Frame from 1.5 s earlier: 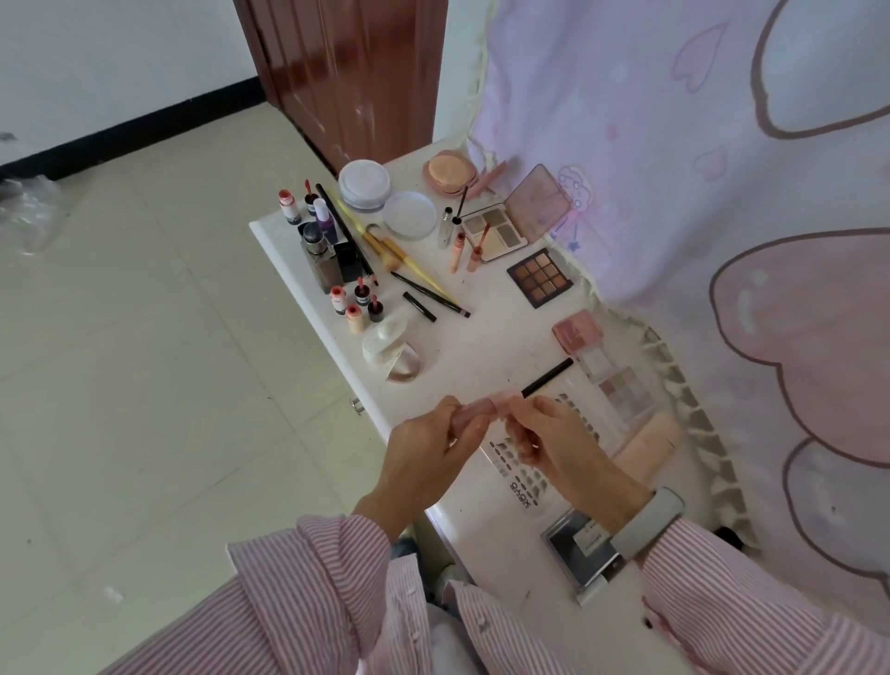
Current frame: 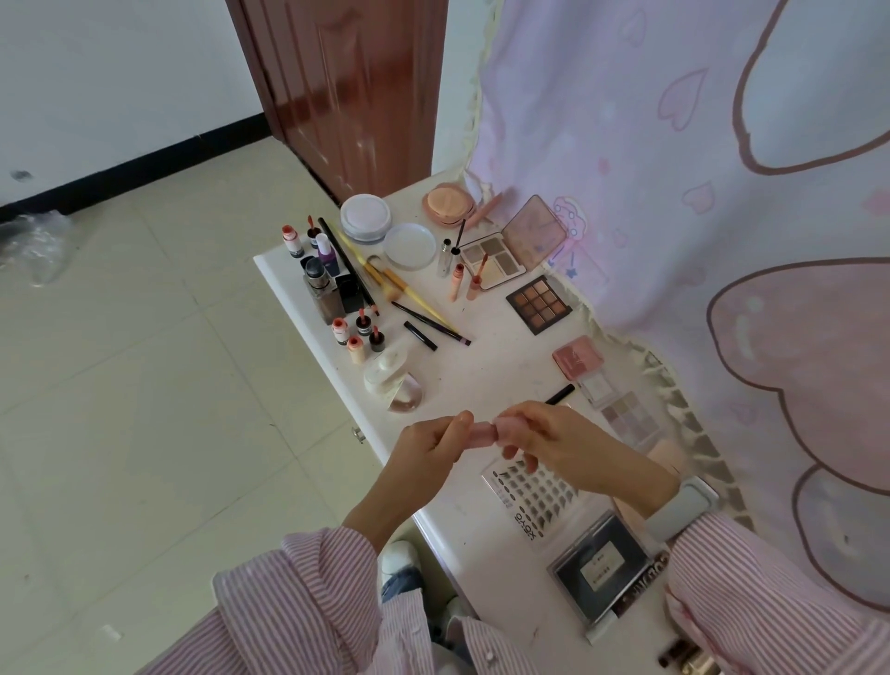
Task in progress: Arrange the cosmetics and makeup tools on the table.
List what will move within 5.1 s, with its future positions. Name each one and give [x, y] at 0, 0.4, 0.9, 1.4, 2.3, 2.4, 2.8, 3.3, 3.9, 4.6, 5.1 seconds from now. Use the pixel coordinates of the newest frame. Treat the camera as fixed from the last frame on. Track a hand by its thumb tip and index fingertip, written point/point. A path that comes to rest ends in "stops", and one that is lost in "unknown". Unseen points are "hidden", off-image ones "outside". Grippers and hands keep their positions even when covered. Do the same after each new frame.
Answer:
pink lip gloss bottle: [477, 436] [480, 436] [486, 429] [478, 416] [491, 325] [486, 319] [487, 306] stops
pink lip gloss applicator cap: [510, 431] [514, 434] [524, 420] [541, 397] [537, 323] [531, 317] [507, 300] stops
pink blush compact: [577, 358] [577, 358] [577, 358] [577, 358] [577, 358] [577, 358] [577, 358] [569, 352] [554, 356] [497, 390] [510, 394]
left hand: [464, 409]/[476, 451] [470, 410]/[479, 458] [476, 405]/[473, 461] [466, 391]/[496, 440] [497, 326]/[487, 317] [491, 317]/[481, 310] [489, 306]/[479, 303] [497, 375]/[489, 345] [493, 393]/[493, 373] [500, 372]/[501, 377] [507, 371]/[519, 382]
right hand: [493, 423]/[486, 420] [500, 437]/[505, 430] [517, 422]/[511, 405] [541, 407]/[535, 385] [530, 323]/[539, 325] [525, 315]/[536, 317] [503, 298]/[513, 302] [554, 347]/[568, 330] [539, 377]/[546, 336] [509, 421]/[500, 387] [559, 366]/[548, 360]

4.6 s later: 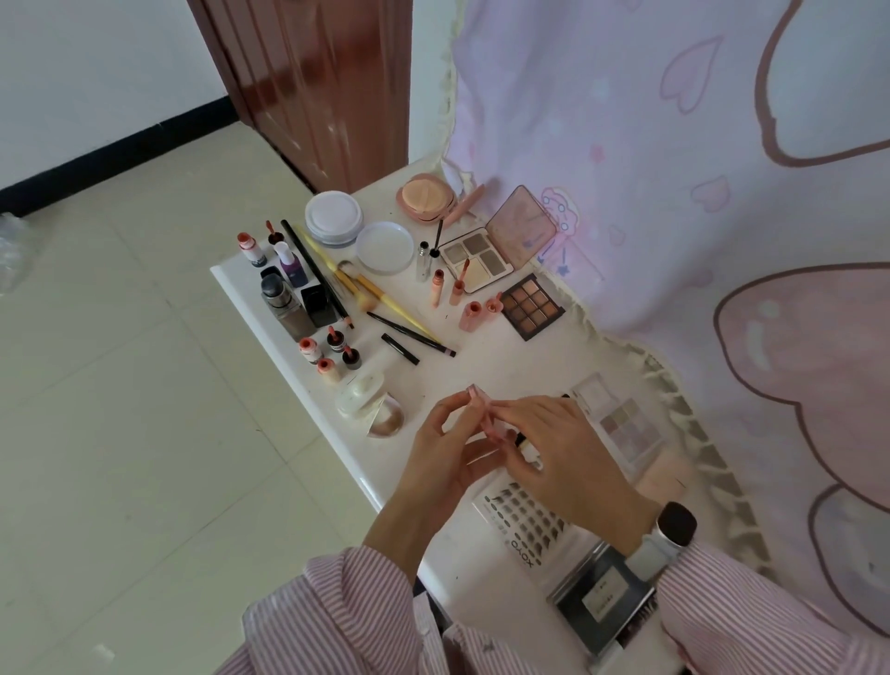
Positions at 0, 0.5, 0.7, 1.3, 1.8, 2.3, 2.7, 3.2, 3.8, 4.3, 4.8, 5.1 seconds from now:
pink blush compact: [485, 415] [501, 415] [546, 381] [559, 348] stops
black eyebrow pencil: [520, 438] [520, 438] [520, 438] [520, 438] [521, 430] [491, 434] [511, 442] [499, 445] [439, 447] [441, 428] [448, 392] [442, 389]
left hand: [487, 398]/[490, 397] [496, 389]/[509, 400] [501, 368]/[505, 373] [497, 407]/[490, 366] [467, 438]/[473, 416] [470, 435]/[471, 427] [507, 441]/[507, 438] [503, 447]/[491, 451] [442, 440]/[448, 433] [449, 429]/[449, 425] [445, 467]/[446, 443] [446, 495]/[445, 457]
right hand: [500, 448]/[489, 410] [553, 383]/[540, 375] [606, 344]/[589, 343] [611, 317]/[607, 321] [529, 408]/[518, 398] [497, 424]/[493, 424] [513, 424]/[518, 433] [521, 419]/[520, 426] [471, 377]/[468, 371] [463, 454]/[462, 443] [474, 407]/[476, 402] [490, 402]/[487, 396]

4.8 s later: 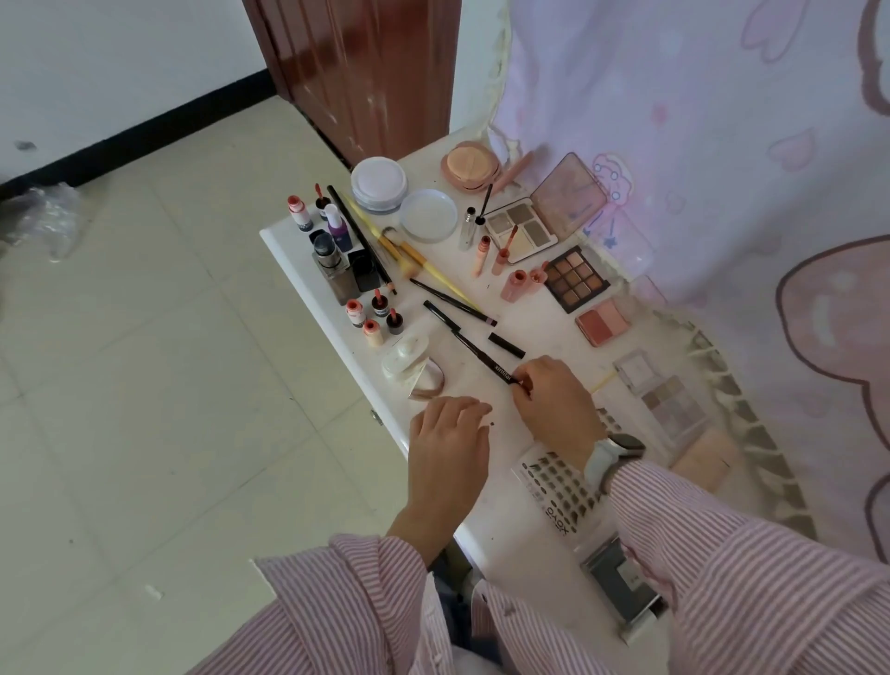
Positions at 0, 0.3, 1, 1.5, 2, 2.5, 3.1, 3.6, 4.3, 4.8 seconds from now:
black eyebrow pencil: [488, 360] [482, 357] [482, 357] [482, 357] [482, 357] [465, 366] stops
black pencil cap: [506, 345] [506, 345] [506, 345] [506, 345] [506, 345] [481, 366] stops
thin yellow makeup brush: [601, 384] [601, 384] [601, 384] [554, 401] [514, 321] [509, 308] [502, 339] [475, 359] [485, 363] [485, 363]
clear false eyelash box: [563, 483] [563, 483] [563, 483] [563, 483] [563, 483] [563, 483] [563, 483] [563, 483] [563, 483] [576, 466]
left hand: [484, 432]/[486, 409] [483, 460]/[483, 423] [482, 455]/[482, 421] [483, 457]/[481, 421] [485, 445]/[480, 414] [488, 443]/[485, 394] [488, 444]/[479, 394] [488, 442]/[485, 394] [485, 444]/[479, 405] [473, 457]/[480, 423]
right hand: [514, 376]/[515, 372] [530, 371]/[527, 366] [606, 367]/[586, 367] [586, 366]/[579, 368] [518, 359]/[522, 362] [500, 356]/[504, 355] [542, 368]/[543, 370] [520, 373]/[521, 378] [555, 402]/[545, 386] [521, 498]/[546, 420]

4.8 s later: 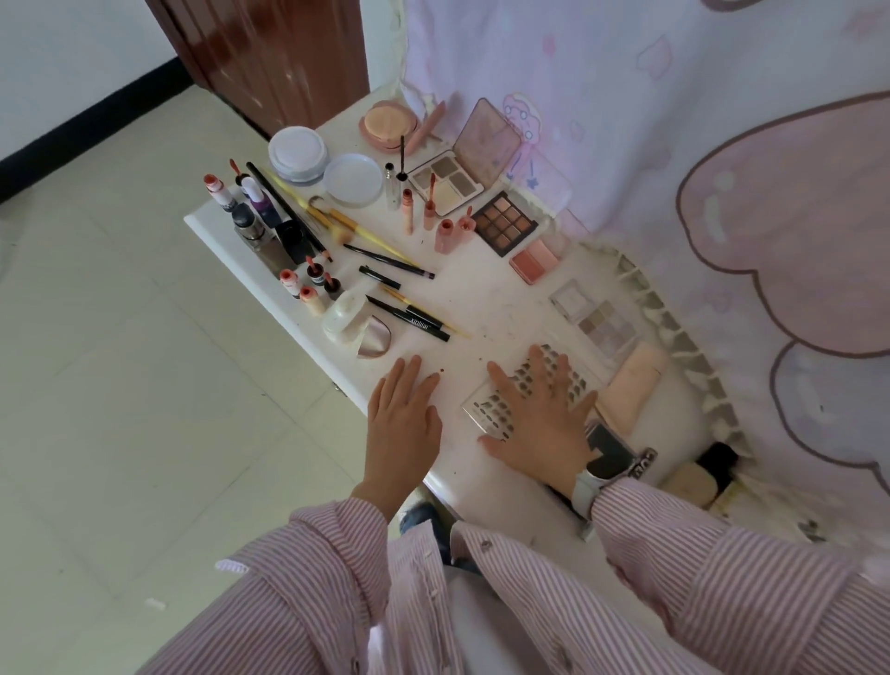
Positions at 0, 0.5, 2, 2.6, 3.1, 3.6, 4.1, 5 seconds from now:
clear false eyelash box: [526, 397] [545, 387] [563, 358] [503, 400] [482, 406] [473, 400] [487, 407] [467, 283]
left hand: [428, 403]/[431, 372] [485, 354]/[507, 373] [553, 372]/[546, 318] [470, 329]/[481, 339] [456, 366]/[451, 339] [449, 371]/[447, 356] [449, 371]/[456, 364] [464, 219]/[395, 139]
right hand: [479, 433]/[492, 358] [510, 405]/[527, 350] [560, 354]/[551, 316] [502, 414]/[486, 356] [477, 417]/[457, 362] [481, 414]/[463, 370] [490, 399]/[472, 346] [488, 288]/[441, 215]

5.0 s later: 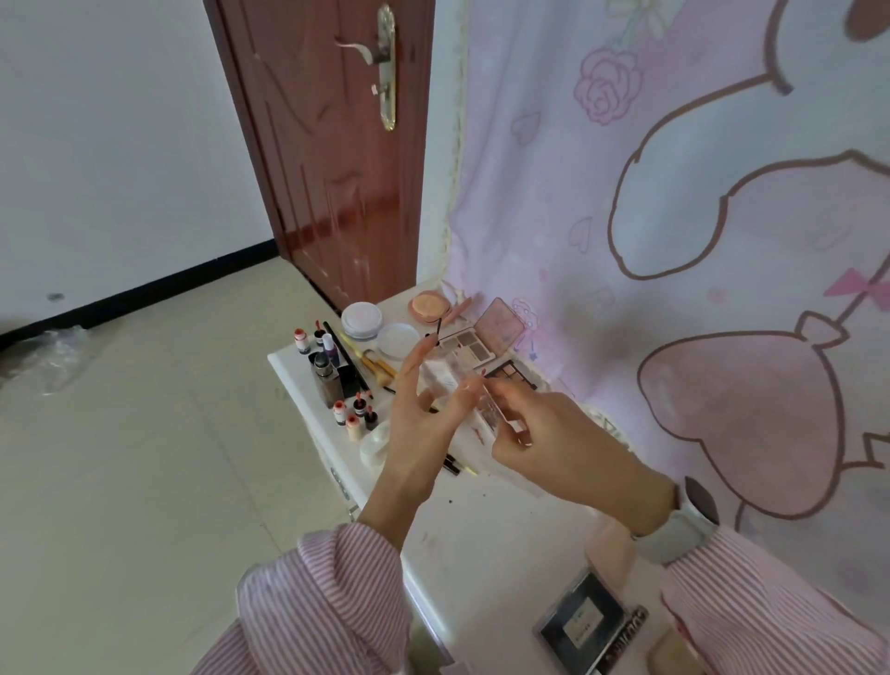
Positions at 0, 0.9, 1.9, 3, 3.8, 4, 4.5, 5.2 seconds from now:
clear false eyelash box: [480, 415] [460, 505] [444, 541] [419, 532] stops
small clear compact with white powder: [563, 451] [563, 451] [563, 451] [586, 456] [556, 445] [554, 445] [550, 445] [556, 449]
left hand: [480, 380]/[444, 331] [408, 458]/[429, 443] [424, 526]/[385, 498] [530, 508]/[529, 486] [521, 476]/[510, 448] [522, 480]/[511, 451] [523, 479]/[512, 453] [519, 534]/[507, 499]
right hand: [492, 423]/[466, 376] [545, 444]/[527, 436] [516, 462]/[509, 444] [622, 441]/[604, 431] [585, 423]/[574, 428] [588, 424]/[578, 434] [584, 427]/[576, 413] [573, 485]/[583, 451]

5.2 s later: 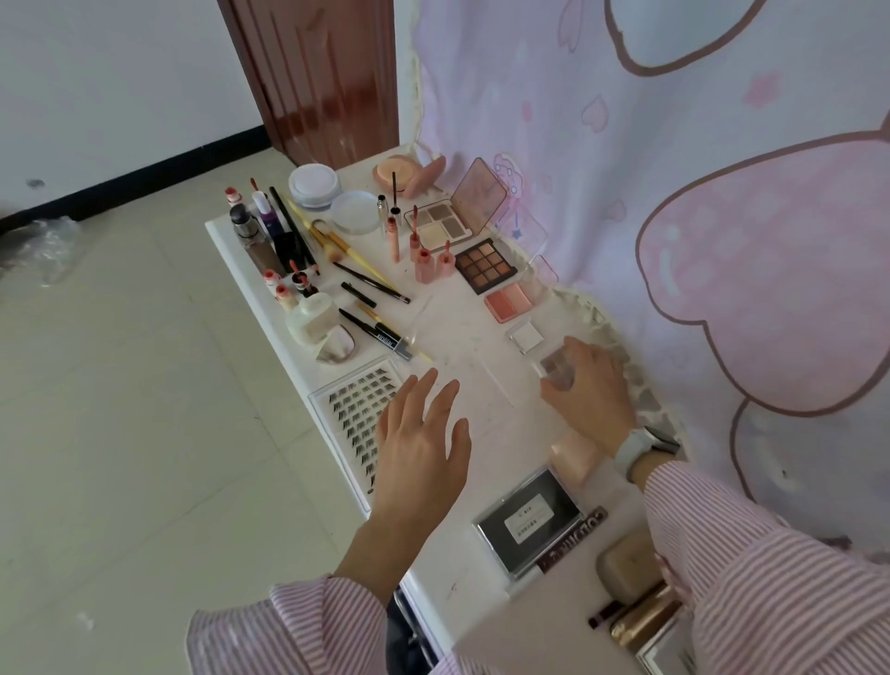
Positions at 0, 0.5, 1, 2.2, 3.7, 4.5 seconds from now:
clear pastel concealer palette: [559, 367] [543, 488] [480, 538] [567, 377] stops
peach cosmetic tube: [576, 458] [576, 458] [576, 458] [576, 458] [610, 467] [664, 445]
left hand: [459, 421]/[452, 385] [512, 472]/[527, 476] [481, 518]/[465, 465] [550, 455]/[527, 412] [517, 501]/[515, 462] [527, 567]/[510, 489]
right hand: [542, 378]/[561, 343] [517, 524]/[560, 424] [486, 556]/[473, 521] [647, 346]/[631, 356] [626, 479]/[622, 436] [669, 469]/[692, 431]

